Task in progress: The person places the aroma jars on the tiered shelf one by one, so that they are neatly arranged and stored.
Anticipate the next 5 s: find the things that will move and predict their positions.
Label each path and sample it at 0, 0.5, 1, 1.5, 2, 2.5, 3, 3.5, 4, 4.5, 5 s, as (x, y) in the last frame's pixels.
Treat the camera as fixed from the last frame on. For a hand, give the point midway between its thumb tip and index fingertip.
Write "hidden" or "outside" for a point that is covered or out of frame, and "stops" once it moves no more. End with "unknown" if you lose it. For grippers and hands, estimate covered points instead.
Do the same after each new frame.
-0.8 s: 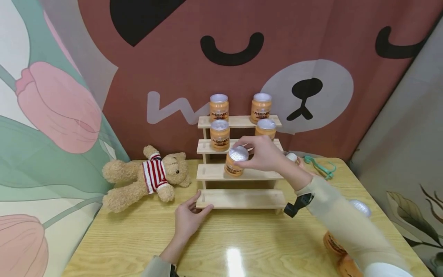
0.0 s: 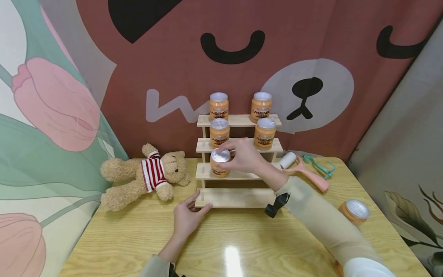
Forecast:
orange aroma jar with silver lid: (354, 212) (354, 212) (354, 212) (354, 212) (354, 212) (354, 212) (354, 212) (354, 212) (351, 211) (345, 190) (320, 165)
right hand: (218, 159) (218, 158) (220, 158) (228, 157) (274, 146) (325, 157) (344, 184) (351, 203) (353, 208) (347, 184) (323, 161)

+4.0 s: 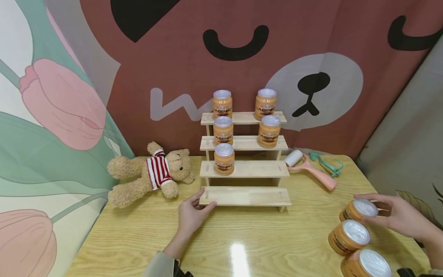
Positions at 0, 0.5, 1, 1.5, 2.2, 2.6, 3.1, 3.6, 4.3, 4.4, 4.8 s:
orange aroma jar with silver lid: (359, 212) (352, 189) (325, 164) (301, 161) (280, 161) (275, 162) (273, 161) stops
right hand: (361, 207) (355, 183) (330, 159) (304, 157) (281, 158) (276, 159) (275, 157) (275, 154) (278, 154) (281, 155) (308, 161)

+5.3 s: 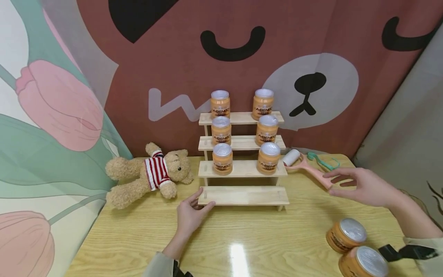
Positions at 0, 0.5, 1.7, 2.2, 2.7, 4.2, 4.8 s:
orange aroma jar with silver lid: (345, 235) (345, 235) (333, 209) (310, 186) (280, 179) (223, 187) (222, 187)
right hand: (329, 186) (342, 214) (333, 205) (313, 182) (283, 175) (222, 186) (222, 185)

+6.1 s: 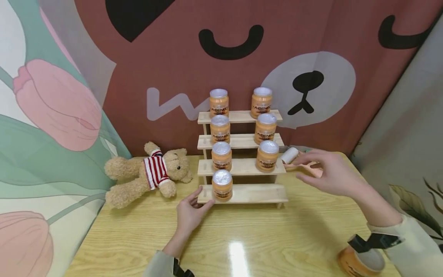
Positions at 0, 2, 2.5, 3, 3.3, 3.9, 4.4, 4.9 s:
orange aroma jar with silver lid: (361, 261) hidden (336, 223) (308, 191) (293, 184) (273, 184) (269, 185) hidden

